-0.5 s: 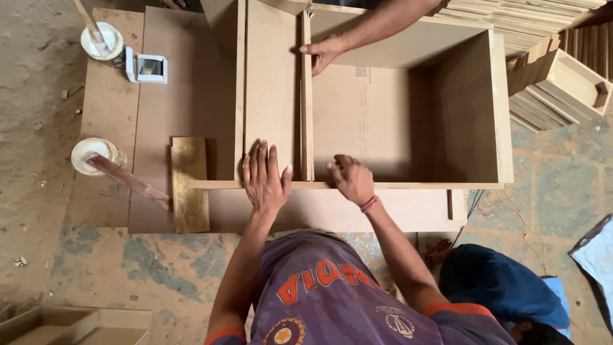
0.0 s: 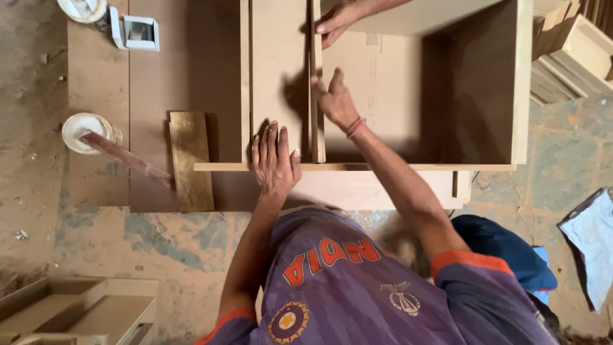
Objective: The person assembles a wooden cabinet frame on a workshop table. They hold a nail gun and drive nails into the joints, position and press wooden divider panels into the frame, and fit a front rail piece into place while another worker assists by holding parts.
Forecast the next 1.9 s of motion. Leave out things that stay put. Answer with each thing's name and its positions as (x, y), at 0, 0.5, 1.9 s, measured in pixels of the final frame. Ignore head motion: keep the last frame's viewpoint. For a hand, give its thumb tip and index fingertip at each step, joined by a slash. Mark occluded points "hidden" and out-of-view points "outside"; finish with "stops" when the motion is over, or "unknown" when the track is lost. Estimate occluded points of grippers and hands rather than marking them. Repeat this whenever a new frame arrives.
narrow wooden rail piece: (317, 77) (313, 86) (402, 128)
left hand: (295, 148)/(283, 127) (298, 156)/(286, 133) (299, 156)/(291, 142)
right hand: (311, 73)/(342, 63) (305, 92)/(317, 96) (391, 190)/(389, 180)

